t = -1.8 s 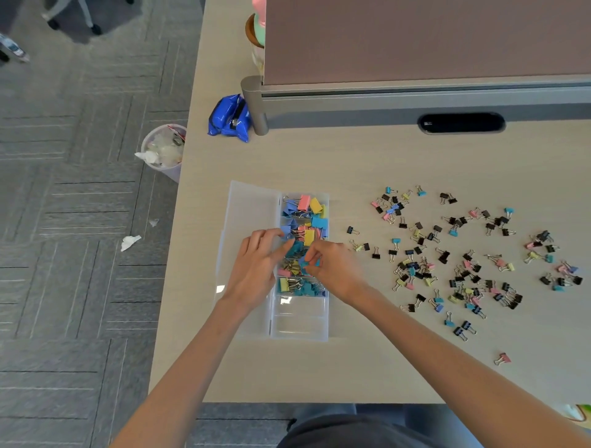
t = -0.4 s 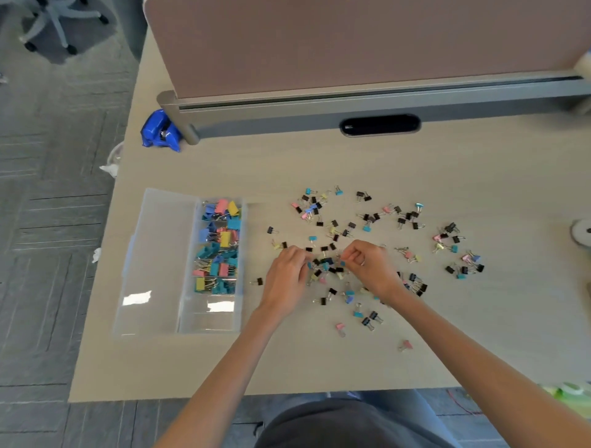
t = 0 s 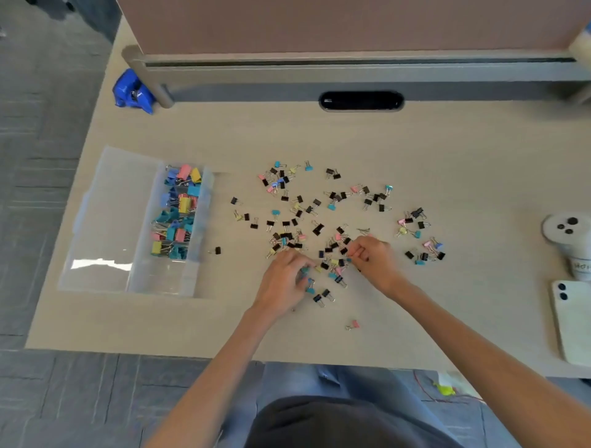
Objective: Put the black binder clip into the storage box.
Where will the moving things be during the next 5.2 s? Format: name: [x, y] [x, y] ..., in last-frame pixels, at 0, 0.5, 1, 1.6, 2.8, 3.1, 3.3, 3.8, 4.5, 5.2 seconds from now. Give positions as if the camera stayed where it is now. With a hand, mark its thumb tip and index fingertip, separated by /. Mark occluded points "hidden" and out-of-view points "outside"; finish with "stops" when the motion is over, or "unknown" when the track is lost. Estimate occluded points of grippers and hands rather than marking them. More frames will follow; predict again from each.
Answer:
left hand: [305, 278]/[314, 266] [318, 296]/[311, 262] [337, 269]/[330, 238] [343, 284]/[339, 250] [343, 263]/[341, 233] [324, 254]/[321, 225] [309, 245]/[298, 218] [291, 228]/[282, 202] [312, 244]/[309, 219] [319, 226]/[312, 232]
right hand: [355, 258]/[350, 258] [379, 270]/[384, 242] [396, 265]/[422, 231] [371, 261]/[388, 227] [396, 233]/[415, 206] [372, 250]/[385, 219] [363, 253]/[383, 222] [332, 276]/[350, 229] [330, 254]/[342, 217] [332, 220]/[340, 223]

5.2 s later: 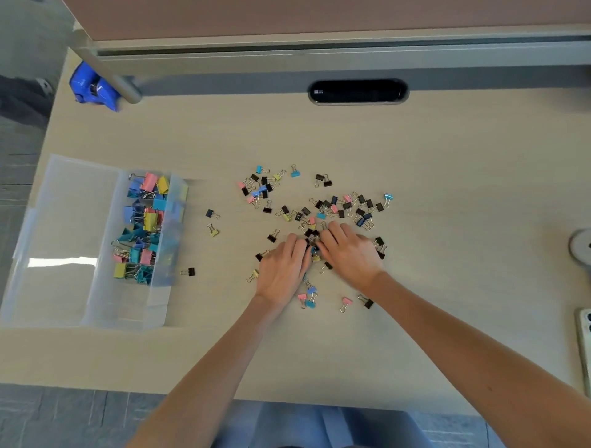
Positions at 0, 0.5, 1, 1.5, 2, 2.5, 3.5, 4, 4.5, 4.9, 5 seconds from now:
bunch of small binder clips: hidden hidden [268, 243] [276, 249] [271, 244] [212, 258] [48, 306] [49, 309] [110, 301] [125, 297] [125, 297]
bunch of small binder clips: hidden hidden [343, 237] [333, 235] [332, 240] [273, 253] [127, 297] [118, 298] hidden hidden hidden
left hand: [305, 243]/[297, 248] [280, 223]/[282, 241] [272, 226]/[271, 227] [270, 236]/[280, 230] [277, 234]/[288, 230] [219, 245]/[227, 240] [59, 294]/[77, 296] [57, 297]/[76, 300] [110, 281]/[119, 289] [116, 295]/[135, 291] [112, 296]/[135, 289]
right hand: [320, 236]/[330, 238] [333, 212]/[336, 230] [342, 220]/[335, 221] [329, 223]/[314, 219] [323, 224]/[312, 227] [260, 239]/[249, 242] [115, 296]/[121, 293] [131, 305]/[124, 289] [163, 287]/[139, 290] [167, 299]/[142, 301] [165, 299]/[140, 301]

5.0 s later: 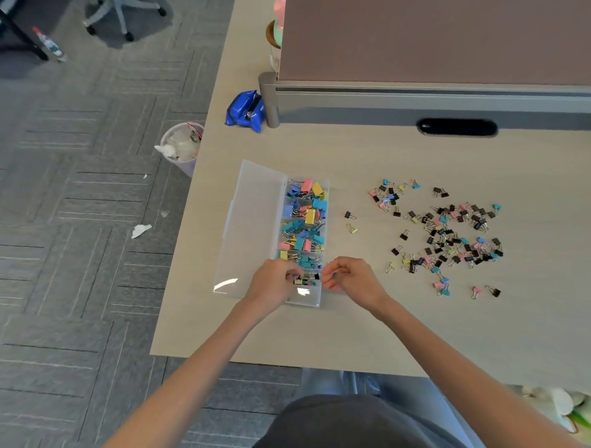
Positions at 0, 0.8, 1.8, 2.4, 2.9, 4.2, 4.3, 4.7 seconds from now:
left hand: [287, 275]/[301, 271] [349, 270]/[366, 267] [390, 234]/[382, 210] [375, 253]/[356, 234] [420, 256]/[415, 229] [450, 243]/[444, 221] [450, 237]/[443, 220] [445, 230]/[437, 226]
right hand: [344, 277]/[324, 277] [388, 270]/[370, 265] [449, 256]/[435, 256] [466, 258]/[453, 256] [482, 261]/[482, 238] [462, 257]/[466, 226] [462, 249]/[464, 224] [462, 237]/[467, 231]

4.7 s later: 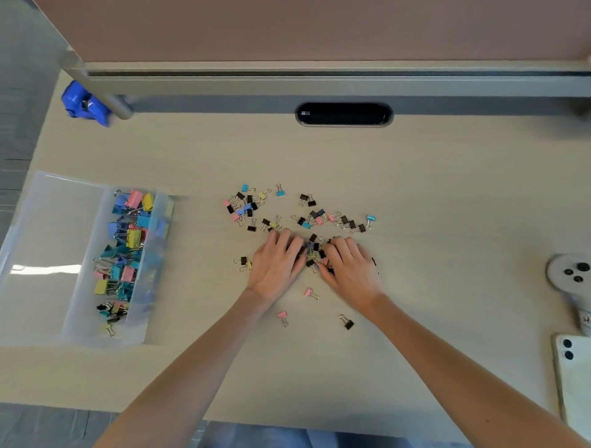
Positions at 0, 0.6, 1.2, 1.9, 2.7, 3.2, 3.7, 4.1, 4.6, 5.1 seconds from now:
bunch of small binder clips: hidden hidden [243, 258] hidden hidden [18, 324] [38, 325] [85, 325] [109, 332] [109, 332]
bunch of small binder clips: hidden hidden [317, 257] [253, 267] [122, 307] [99, 327] [88, 339] [98, 341] hidden hidden
left hand: [300, 250]/[295, 243] [290, 230]/[287, 246] [261, 232]/[249, 248] unknown
right hand: [321, 258]/[331, 249] [324, 243]/[333, 252] [310, 236]/[311, 248] [249, 249]/[258, 258] [118, 292]/[103, 300] [91, 328]/[84, 322] [90, 329]/[100, 333] [125, 301]/[119, 307] [127, 305]/[119, 313] [175, 297]/[164, 301]

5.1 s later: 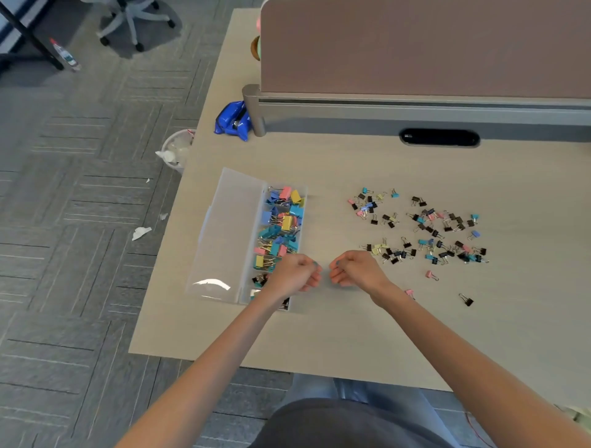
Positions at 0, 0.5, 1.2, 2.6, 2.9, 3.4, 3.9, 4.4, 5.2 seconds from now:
bunch of small binder clips: hidden hidden hidden hidden hidden hidden hidden [416, 242] [388, 256]
bunch of mostly black binder clips: hidden hidden hidden hidden hidden hidden hidden [456, 245] [442, 256]
left hand: [313, 263]/[321, 270] [386, 270]/[394, 268] [429, 289]/[429, 260] [438, 244]/[430, 231] [440, 244]/[437, 227] [436, 240]/[424, 244] [434, 239]/[422, 250] [408, 218]/[420, 231] [393, 245]/[403, 242]
right hand: [343, 265]/[332, 268] [441, 274]/[430, 275] [472, 297]/[482, 269] [450, 244]/[454, 233] [451, 241]/[456, 239] [457, 242]/[462, 248] [459, 240]/[466, 250] [462, 225]/[461, 248] [439, 241]/[437, 239]

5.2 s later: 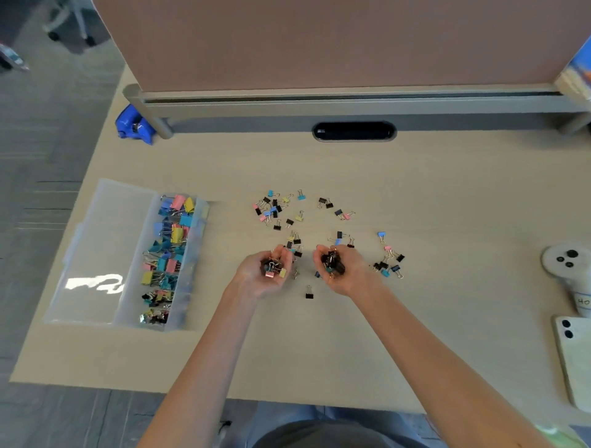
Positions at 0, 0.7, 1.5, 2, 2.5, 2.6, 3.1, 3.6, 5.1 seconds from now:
bunch of small binder clips: [272, 267] [179, 283] [88, 305] [83, 310] [84, 310] [82, 311] [108, 313] [142, 313] [151, 320]
bunch of mostly black binder clips: [332, 262] [245, 271] [154, 294] [154, 292] [145, 298] [145, 299] [148, 305] stops
left hand: [279, 255]/[288, 250] [182, 269]/[196, 266] [84, 297]/[104, 291] [77, 301]/[100, 295] [80, 301]/[102, 295] [79, 302]/[99, 295] [106, 307]/[126, 304] [140, 311]/[149, 304] [172, 356]/[163, 349]
right hand: [327, 248]/[320, 247] [241, 255]/[222, 263] [148, 289]/[132, 298] [136, 293]/[143, 287] [127, 292]/[142, 288] [128, 292]/[144, 288] [152, 290]/[147, 292] [172, 296]/[162, 301] [205, 328]/[195, 331]

